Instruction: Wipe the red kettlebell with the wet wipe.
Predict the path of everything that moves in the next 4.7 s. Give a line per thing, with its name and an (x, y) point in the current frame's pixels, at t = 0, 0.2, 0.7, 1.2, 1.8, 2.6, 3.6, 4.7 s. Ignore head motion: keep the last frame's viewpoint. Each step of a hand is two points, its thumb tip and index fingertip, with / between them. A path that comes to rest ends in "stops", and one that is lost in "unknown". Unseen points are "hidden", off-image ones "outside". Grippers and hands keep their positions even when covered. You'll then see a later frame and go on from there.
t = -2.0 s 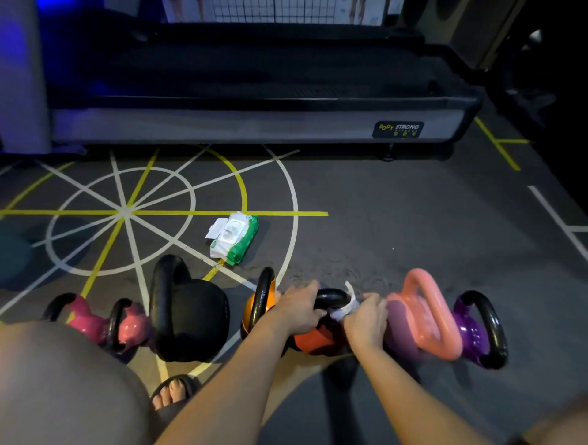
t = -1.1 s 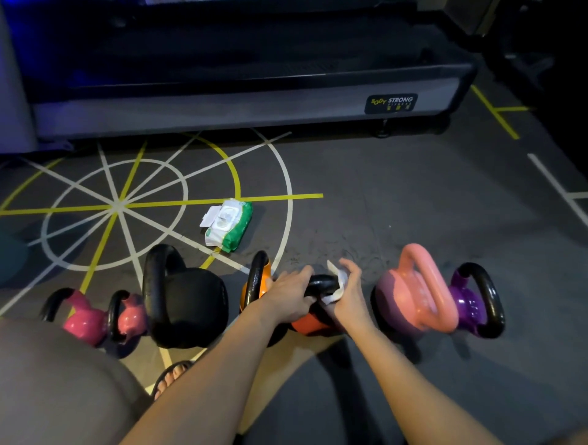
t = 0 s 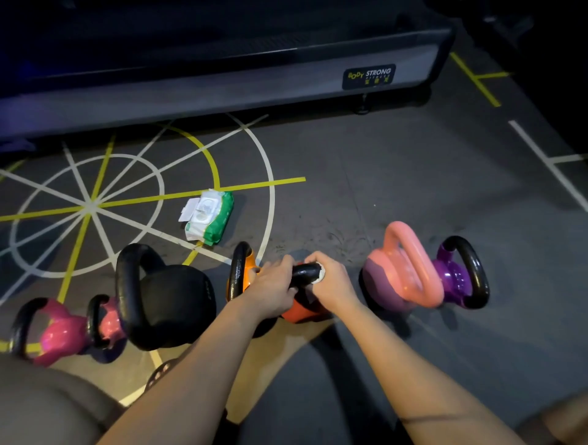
red kettlebell with black handle: (304, 297) (304, 299) (310, 294) (331, 297) (320, 297) stops
white wet wipe: (319, 274) (326, 277) (335, 269) (359, 273) (349, 273) (336, 257) (318, 277) (343, 271)
left hand: (296, 285)/(295, 269) (295, 285)/(294, 268) (304, 278)/(308, 263) (323, 282)/(333, 247) (295, 295)/(308, 264) (293, 297)/(306, 263) (291, 298)/(306, 264) (294, 297)/(302, 268)
right hand: (306, 287)/(304, 271) (313, 287)/(312, 269) (319, 275)/(326, 267) (335, 273)/(341, 272) (341, 280)/(338, 268) (319, 295)/(333, 251) (311, 282)/(322, 261) (348, 283)/(354, 225)

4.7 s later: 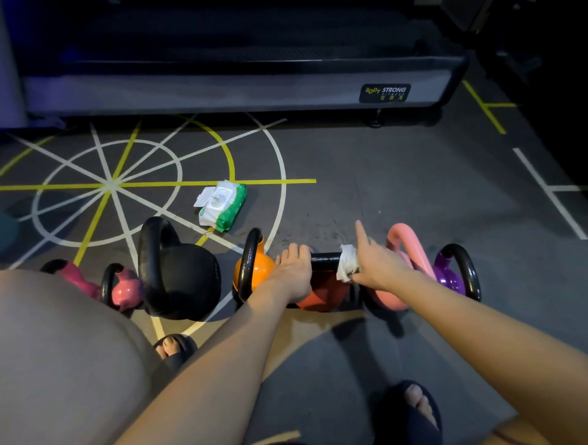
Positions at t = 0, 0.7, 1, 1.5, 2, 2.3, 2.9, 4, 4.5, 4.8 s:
red kettlebell with black handle: (323, 284) (322, 284) (315, 285) (316, 285) (312, 289) (314, 288) (327, 288) (325, 282) (324, 284) (320, 280)
white wet wipe: (346, 262) (341, 262) (339, 263) (337, 264) (301, 264) (312, 261) (333, 268) hidden hidden hidden
left hand: (299, 281)/(309, 256) (298, 279)/(309, 251) (296, 272)/(296, 262) (298, 273)/(297, 263) (292, 276)/(290, 263) (291, 277)/(289, 254) (334, 278)/(316, 235) (307, 270)/(308, 261) (325, 263)/(324, 244) (302, 269)/(298, 263)
right hand: (350, 273)/(361, 221) (339, 273)/(341, 263) (324, 266)/(320, 253) (335, 278)/(337, 259) (328, 290)/(320, 267) (333, 270)/(335, 255) (352, 296)/(347, 242) (339, 271)/(338, 240) (337, 271)/(334, 255) (333, 274)/(336, 261)

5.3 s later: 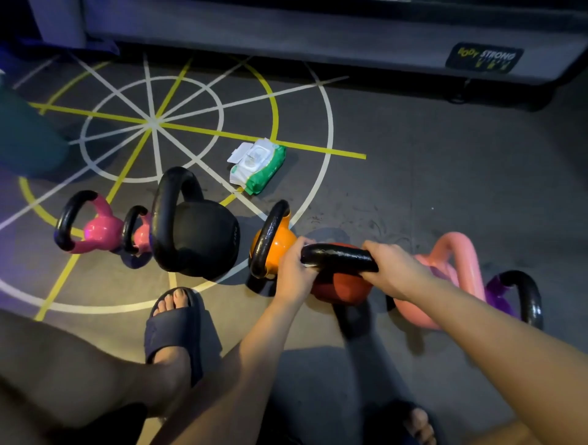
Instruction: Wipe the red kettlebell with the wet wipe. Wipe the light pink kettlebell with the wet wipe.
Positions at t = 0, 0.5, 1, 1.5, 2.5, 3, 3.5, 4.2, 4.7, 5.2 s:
white wet wipe: hidden (312, 264) (309, 270) (307, 271) hidden hidden hidden (321, 278) (336, 165) (490, 89)
left hand: (324, 258)/(318, 251) (338, 279)/(305, 243) (323, 273)/(316, 260) (311, 266)/(303, 249) (337, 265)/(330, 244) (352, 294)/(325, 281) (369, 300)/(325, 242) (359, 269)/(312, 218) (335, 179)/(325, 160) (495, 114)/(455, 104)
right hand: (364, 272)/(365, 263) (364, 271)/(365, 263) (364, 270)/(368, 265) (361, 272)/(365, 265) (374, 286)/(373, 246) (373, 230)/(361, 223) (355, 232)/(357, 227) (351, 230)/(363, 216) (356, 159)/(351, 176) (486, 76)/(474, 92)

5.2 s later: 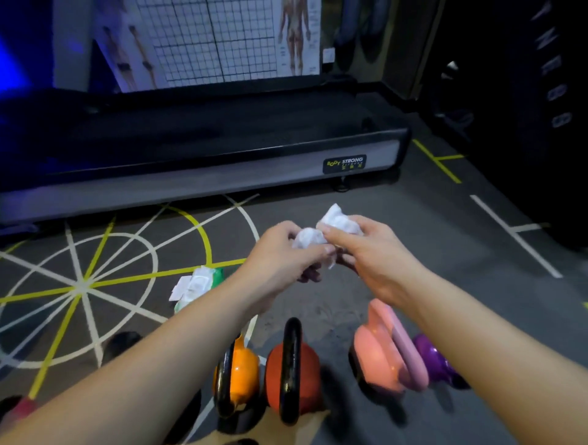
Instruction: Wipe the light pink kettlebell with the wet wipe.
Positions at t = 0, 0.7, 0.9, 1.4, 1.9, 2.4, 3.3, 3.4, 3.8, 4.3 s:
white wet wipe: (328, 231) (386, 236) (397, 245) (392, 273) (425, 277) (435, 312) (414, 382) (409, 375) (409, 356) (410, 363)
light pink kettlebell: (388, 351) (388, 351) (388, 351) (388, 351) (402, 352) (381, 376) (377, 394) stops
left hand: (335, 247)/(313, 244) (395, 236)/(397, 237) (403, 225)/(413, 249) (401, 261)/(405, 274) (404, 321)/(388, 341) (384, 364)/(380, 364) (386, 381)/(373, 377) stops
right hand: (321, 227)/(324, 229) (395, 254)/(388, 239) (394, 287)/(378, 269) (397, 279)/(400, 267) (446, 286)/(424, 274) (424, 313)/(436, 309) (404, 387)/(412, 381) (399, 387)/(397, 373) (410, 361)/(405, 356) (412, 369)/(408, 361)

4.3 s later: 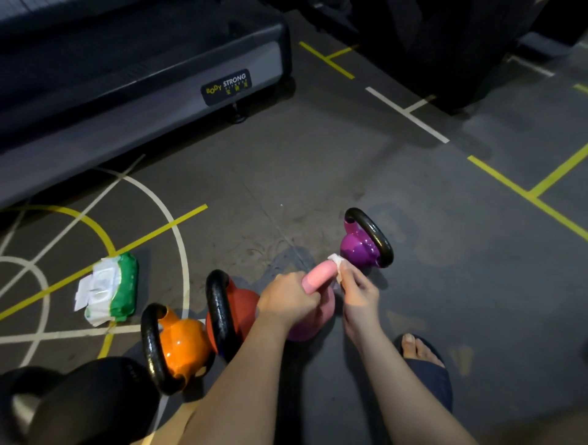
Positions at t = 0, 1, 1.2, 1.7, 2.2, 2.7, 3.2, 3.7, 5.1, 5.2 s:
white wet wipe: (337, 263) (320, 257) (332, 263) (324, 258) (310, 267) (311, 272) (318, 267) (333, 282) (296, 285) (298, 282)
left hand: (317, 291)/(308, 289) (315, 290)/(309, 291) (313, 291)/(309, 290) (313, 291)/(308, 290) (319, 287)/(308, 289) (319, 286)/(307, 284) (317, 289)/(299, 293) (313, 289)/(299, 287) (296, 316)/(287, 299) (296, 315)/(289, 294)
right hand: (339, 268)/(335, 263) (328, 257)/(321, 255) (338, 265)/(331, 260) (330, 261)/(325, 256) (314, 273)/(309, 266) (313, 283)/(303, 277) (321, 268)/(312, 265) (339, 281)/(331, 273) (313, 311)/(303, 294) (315, 293)/(299, 291)

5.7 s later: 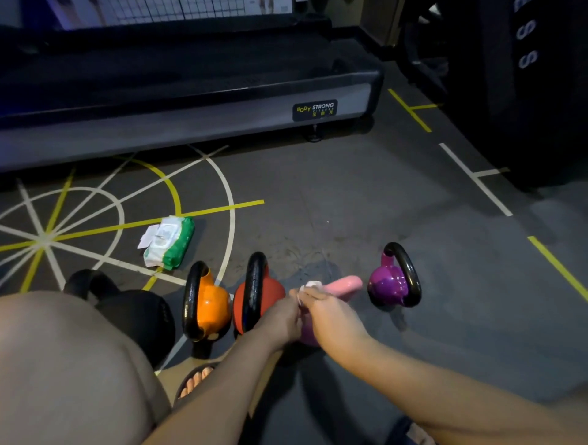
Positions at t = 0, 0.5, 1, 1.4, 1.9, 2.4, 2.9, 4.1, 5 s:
white wet wipe: (311, 289) (309, 290) (342, 278) (336, 285) (316, 292) (318, 294) (314, 292) (332, 287) (314, 286)
light pink kettlebell: (321, 310) (320, 313) (321, 314) (322, 316) (326, 317) (332, 316) (333, 320) (327, 316) (334, 321)
left hand: (302, 315)/(307, 297) (303, 318)/(303, 305) (307, 317)/(304, 305) (305, 325)/(295, 282) (313, 322)/(313, 286) (307, 310)/(315, 283) (303, 308)/(314, 285) (346, 322)/(347, 297) (318, 312)/(325, 292)
right hand: (313, 306)/(300, 297) (313, 317)/(297, 298) (352, 303)/(332, 279) (350, 290)/(334, 280) (336, 303)/(315, 297) (348, 304)/(351, 292) (350, 318)/(364, 303) (353, 314)/(364, 306) (349, 315)/(353, 300)

